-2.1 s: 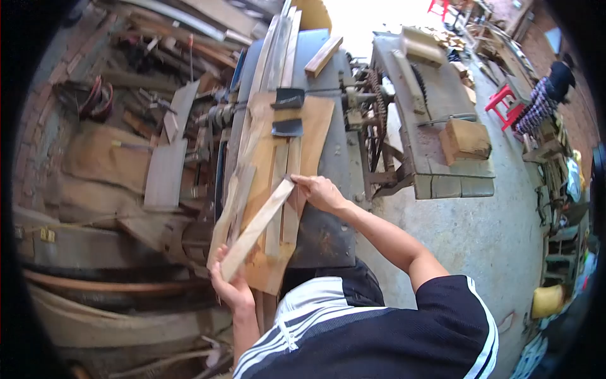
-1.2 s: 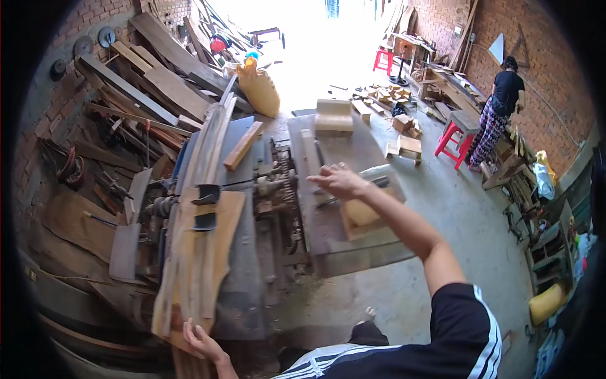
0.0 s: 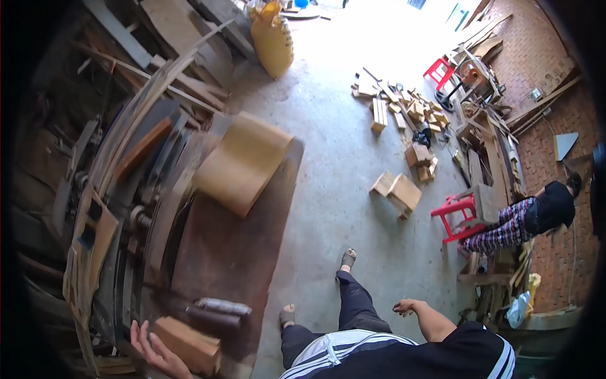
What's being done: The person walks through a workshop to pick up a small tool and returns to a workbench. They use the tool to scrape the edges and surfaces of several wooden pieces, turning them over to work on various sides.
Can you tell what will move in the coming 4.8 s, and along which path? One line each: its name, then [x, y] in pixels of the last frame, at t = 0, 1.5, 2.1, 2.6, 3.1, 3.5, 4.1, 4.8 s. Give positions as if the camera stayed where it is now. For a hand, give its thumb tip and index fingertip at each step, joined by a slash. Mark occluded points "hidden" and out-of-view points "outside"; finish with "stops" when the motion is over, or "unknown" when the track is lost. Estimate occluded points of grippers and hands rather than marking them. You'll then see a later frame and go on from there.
left hand: [147, 335]/[142, 323] [324, 47]/[321, 51] [329, 20]/[327, 22] [387, 5]/[387, 7] [412, 1]/[411, 2] outside [454, 6]/[455, 7] [478, 26]/[479, 27]
right hand: [393, 311]/[393, 311] [379, 62]/[378, 65] [382, 45]/[382, 50] [393, 19]/[392, 22] [414, 6]/[414, 7] [436, 22]/[435, 22] [462, 41]/[462, 41] [491, 78]/[491, 80]

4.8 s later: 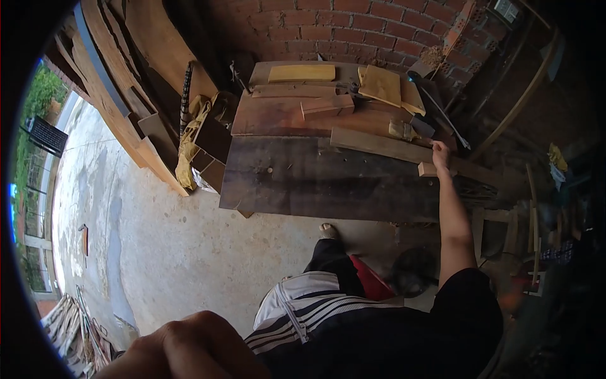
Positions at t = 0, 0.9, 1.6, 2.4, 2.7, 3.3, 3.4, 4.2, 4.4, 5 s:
scraper knife with cream handle: hidden hidden [229, 191] outside hidden hidden hidden hidden hidden hidden
right hand: [432, 143]/[430, 141] [428, 119]/[429, 115] [228, 200]/[233, 182] outside unknown

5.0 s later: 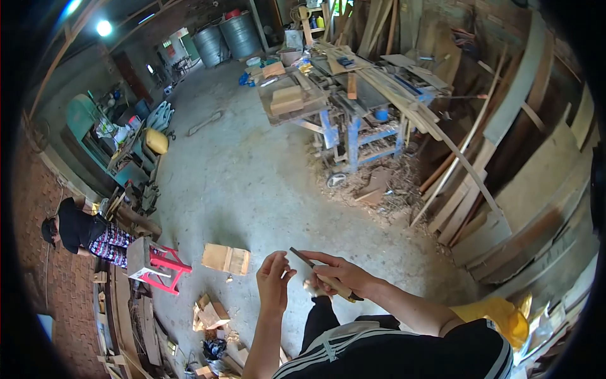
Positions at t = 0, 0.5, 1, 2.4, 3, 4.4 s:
scraper knife with cream handle: [324, 275] [273, 140] [242, 87] [267, 58] [290, 57] [320, 49]
left hand: [279, 256]/[284, 253] [233, 141]/[237, 139] [216, 98]/[219, 98] [256, 58]/[258, 59] [305, 42]/[308, 43] [331, 45]/[333, 50]
right hand: [315, 267]/[300, 256] [268, 130]/[267, 125] [239, 79]/[241, 78] [273, 52]/[277, 52] [298, 54]/[303, 55] [325, 47]/[328, 49]

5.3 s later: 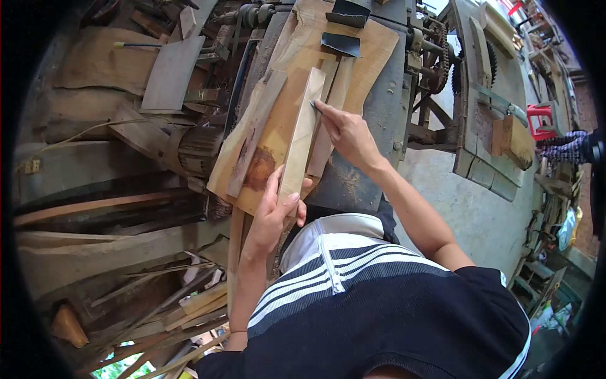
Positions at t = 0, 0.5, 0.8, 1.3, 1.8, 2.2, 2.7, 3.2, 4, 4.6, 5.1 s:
pale wooden strip: [302, 138] [310, 159] [309, 159] [308, 142] stops
scraper knife with cream handle: [331, 126] [332, 117] [331, 133] [344, 138] [355, 143] [341, 147] [351, 134] [365, 136] [356, 135] [349, 135] [344, 132]
left hand: [294, 188]/[294, 165] [292, 167]/[304, 147] [290, 164]/[302, 145] [293, 150]/[299, 131] [302, 152]/[304, 132] [296, 150]/[301, 131] [292, 150]/[301, 131] [293, 150]/[306, 140] [291, 146]/[303, 172] [290, 145]/[300, 173] [293, 149]/[314, 146]
right hand: [324, 119]/[318, 102] [324, 115]/[318, 107] [328, 132]/[320, 119] [333, 118]/[326, 105] [341, 118]/[334, 104] [330, 124]/[322, 107] [335, 100]/[325, 92] [358, 105]/[344, 108] [339, 121]/[344, 102] [335, 119]/[336, 99] [330, 116]/[327, 107]

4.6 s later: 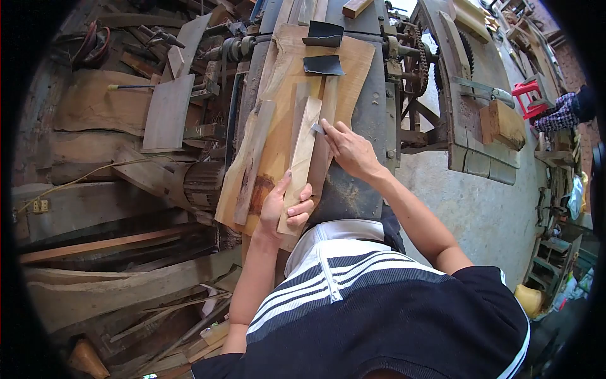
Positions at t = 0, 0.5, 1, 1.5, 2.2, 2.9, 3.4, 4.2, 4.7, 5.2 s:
scraper knife with cream handle: [341, 152] [335, 150] [342, 167] [340, 160] [337, 175] [323, 161] [338, 167] [337, 162] [321, 151] [318, 162]
left hand: [287, 170]/[299, 194] [289, 173]/[308, 167] [296, 175]/[298, 159] [300, 177]/[300, 162] [298, 177]/[297, 162] [295, 174]/[299, 159] [296, 176]/[300, 161] [286, 175]/[296, 160] [280, 172]/[293, 158] [274, 173]/[291, 177]
right hand: [325, 139]/[323, 120] [320, 137]/[316, 129] [321, 137]/[315, 128] [325, 133]/[321, 126] [316, 142]/[311, 133] [305, 134]/[300, 126] [319, 137]/[314, 127] [316, 133]/[311, 124] [310, 142]/[299, 129] [311, 156]/[295, 145]

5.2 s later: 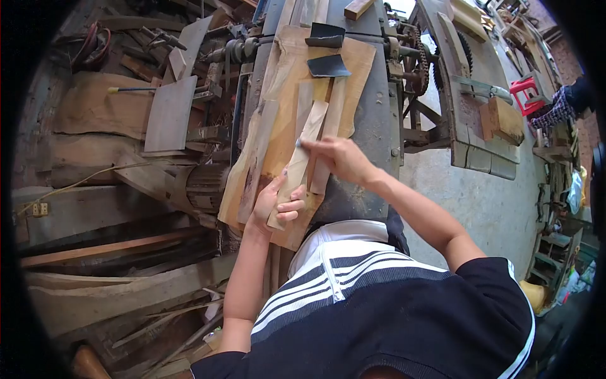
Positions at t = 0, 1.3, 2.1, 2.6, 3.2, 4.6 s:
pale wooden strip: [298, 165] [299, 170] [263, 129] [305, 141] stops
scraper knife with cream handle: [327, 160] hidden [342, 192] [360, 182] [338, 177] [332, 169]
left hand: [282, 172]/[300, 175] [283, 184]/[294, 167] [296, 149]/[280, 134] [302, 162]/[311, 156] [302, 162]/[297, 151] [307, 162]/[300, 151]
right hand: [319, 154]/[303, 143] [325, 131]/[330, 128] [309, 163]/[311, 163] [338, 158]/[337, 144] [327, 171]/[322, 160] [325, 163]/[320, 151]

